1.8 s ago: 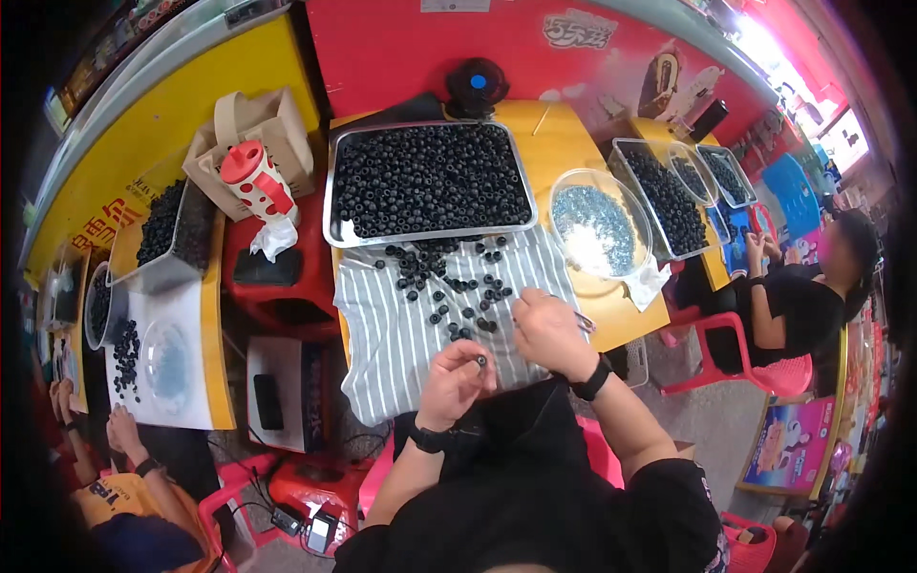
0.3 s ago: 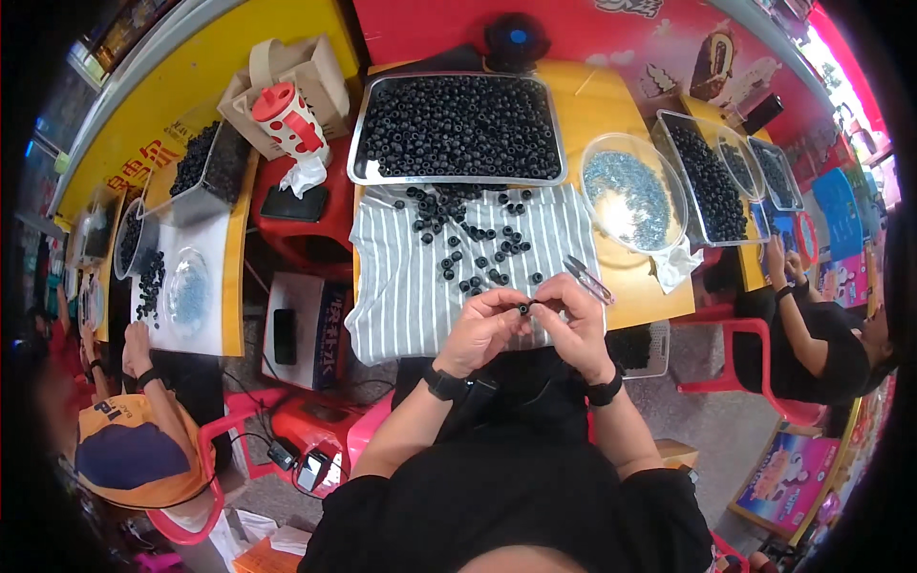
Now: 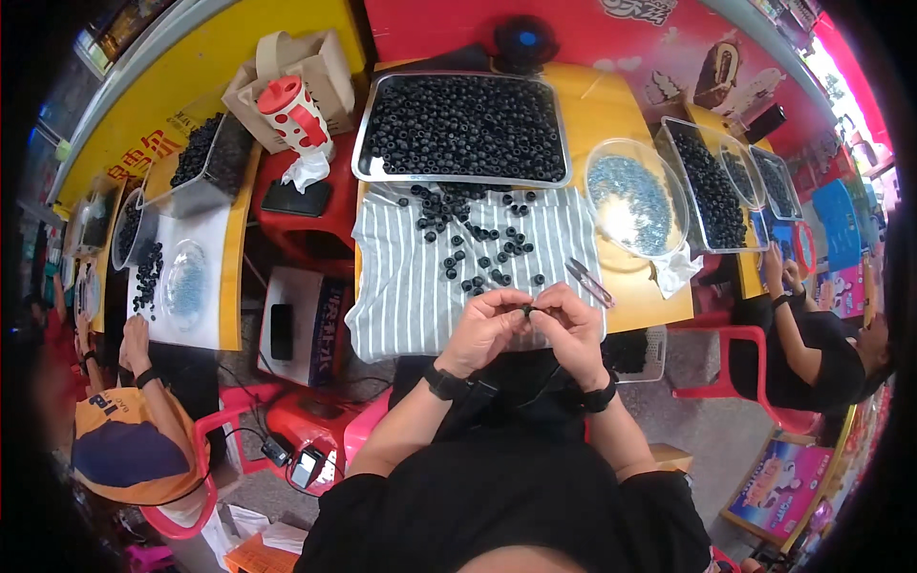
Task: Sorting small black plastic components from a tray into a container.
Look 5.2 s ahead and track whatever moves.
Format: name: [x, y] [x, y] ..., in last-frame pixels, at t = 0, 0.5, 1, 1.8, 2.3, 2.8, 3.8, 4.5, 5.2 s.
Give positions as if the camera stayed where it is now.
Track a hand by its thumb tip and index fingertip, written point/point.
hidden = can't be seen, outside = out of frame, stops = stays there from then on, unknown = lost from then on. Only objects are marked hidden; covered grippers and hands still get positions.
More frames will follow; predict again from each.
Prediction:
black round plastic cap: [539, 279] [539, 279] [539, 279] [539, 279] [539, 279] [499, 279] [502, 318] [506, 317] [499, 316]
left hand: [517, 314]/[526, 299] [523, 319]/[531, 305] [523, 318]/[535, 307] [519, 326]/[533, 296] [528, 330]/[541, 325] [488, 331]/[498, 335] [497, 322]/[505, 309] stops
right hand: [535, 316]/[536, 311] [539, 323]/[540, 318] [542, 324]/[540, 316] [531, 336]/[526, 320] [721, 214]/[736, 200] [511, 293]/[512, 284] [527, 304]/[523, 294] [477, 228]/[475, 226] [528, 258]/[526, 250]

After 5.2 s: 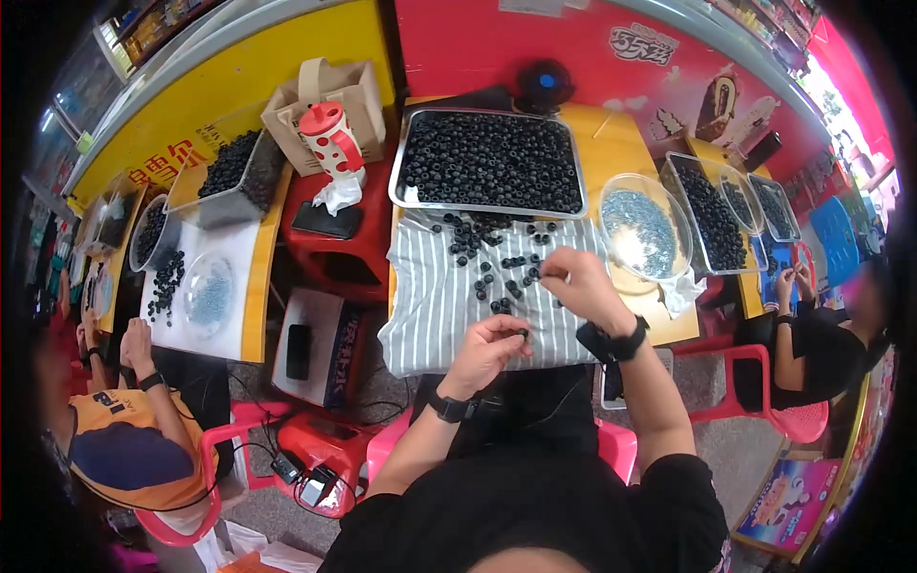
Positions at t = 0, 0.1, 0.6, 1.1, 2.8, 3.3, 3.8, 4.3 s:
black round plastic cap: [523, 334] [524, 335] [536, 326] stops
right hand: [550, 280]/[548, 273] [569, 306]/[569, 299] [635, 258]/[632, 248] [627, 260]/[624, 258] [563, 256]/[558, 251] [577, 275]/[581, 276] [578, 278]/[576, 275] [591, 276]/[587, 268]

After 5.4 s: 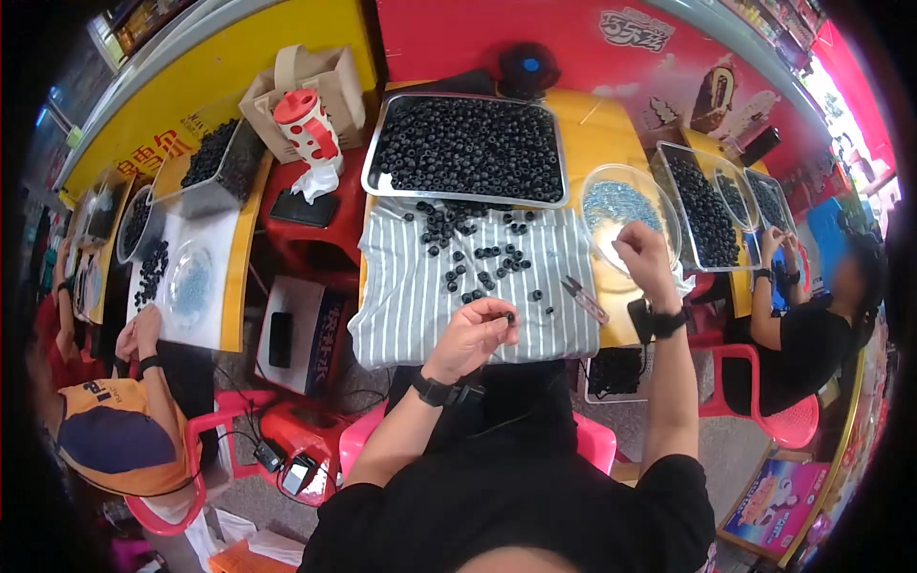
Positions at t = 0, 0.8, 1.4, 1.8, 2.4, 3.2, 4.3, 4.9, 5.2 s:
black round plastic cap: [510, 317] [517, 343] [514, 325] [514, 326] [515, 331] [510, 341] hidden hidden hidden
small black plastic insert: [549, 309] [549, 309] [549, 310] [528, 328] [520, 330] hidden hidden hidden hidden
black round plastic cap: [536, 295] [536, 295] [536, 295] [536, 295] [536, 295] [536, 295] [536, 295] [517, 294] [506, 294]
left hand: [502, 322]/[512, 310] [513, 349]/[521, 338] [506, 330]/[517, 318] [507, 328]/[517, 315] [510, 334]/[518, 321] [504, 337]/[521, 312] [508, 332]/[524, 314] [464, 288]/[465, 272] [454, 286]/[455, 274]
right hand: [614, 247]/[616, 248] [520, 350]/[528, 348] [559, 316]/[558, 310] [531, 334]/[535, 329] [519, 340]/[524, 334] [506, 350]/[506, 332] [698, 235]/[704, 227] [526, 287]/[527, 278] [492, 279]/[498, 278]

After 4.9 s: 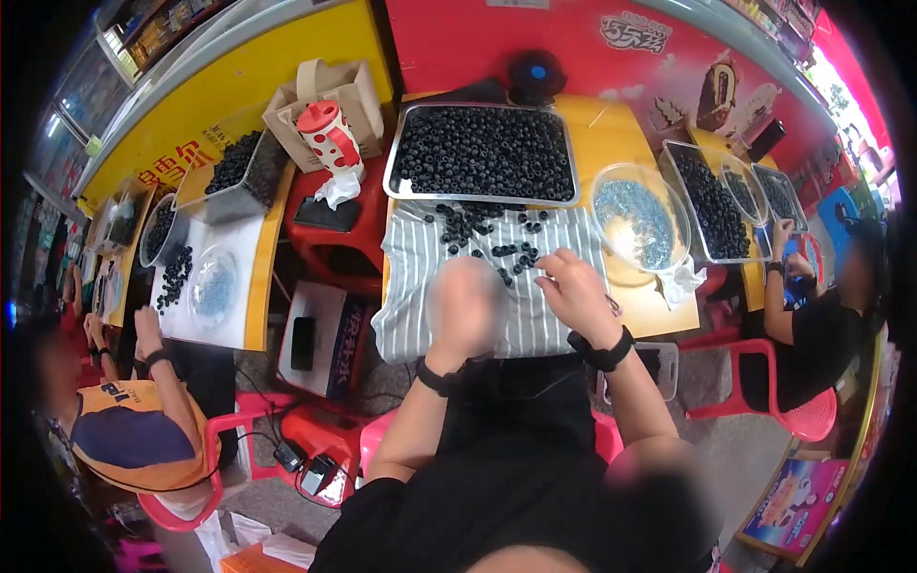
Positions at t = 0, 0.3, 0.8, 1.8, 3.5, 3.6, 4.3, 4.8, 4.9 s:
black round plastic cap: [533, 289] [522, 289] [505, 288] [523, 305] hidden hidden [551, 290] stops
left hand: [482, 285]/[483, 270] [472, 284]/[473, 272] [496, 292]/[504, 286] [511, 308]/[518, 297] [524, 304]/[531, 305] [524, 304]/[531, 306] [526, 288]/[528, 298] [532, 302]/[534, 304] [534, 304]/[536, 305]
right hand: [541, 283]/[541, 274] [509, 277]/[514, 276] [508, 296]/[509, 287] [535, 312]/[532, 309] [536, 315]/[536, 312] [536, 316]/[536, 312] [553, 305]/[553, 300] [542, 311]/[542, 308] [543, 312]/[543, 309]

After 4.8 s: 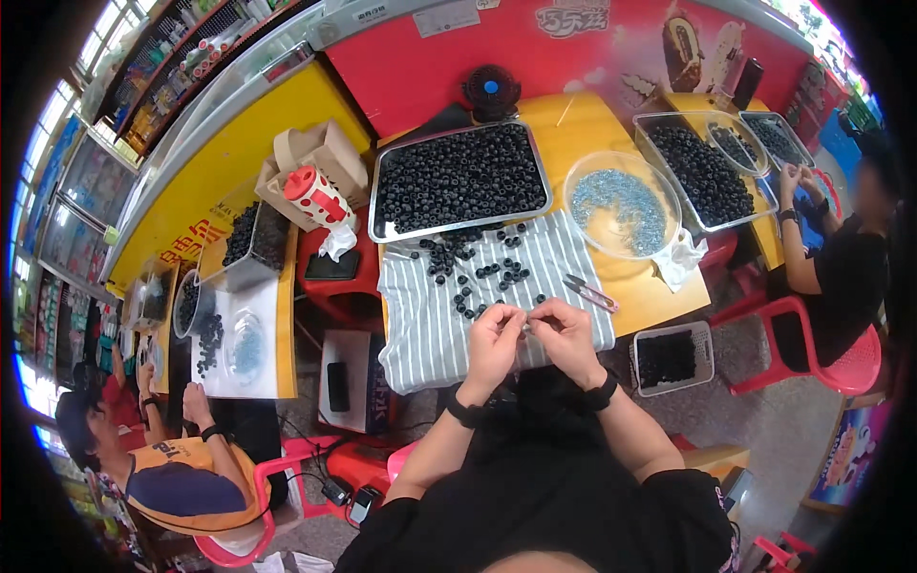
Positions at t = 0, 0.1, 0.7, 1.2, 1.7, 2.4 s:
left hand: [521, 314]/[524, 315] [522, 317]/[525, 316] [530, 333]/[530, 338] [529, 337]/[533, 334] [523, 330]/[523, 334] [534, 307]/[537, 291]
right hand: [533, 321]/[532, 318] [533, 322]/[532, 319] [543, 340]/[540, 337] [543, 339]/[541, 338] [557, 340]/[555, 336] [560, 335]/[560, 328]

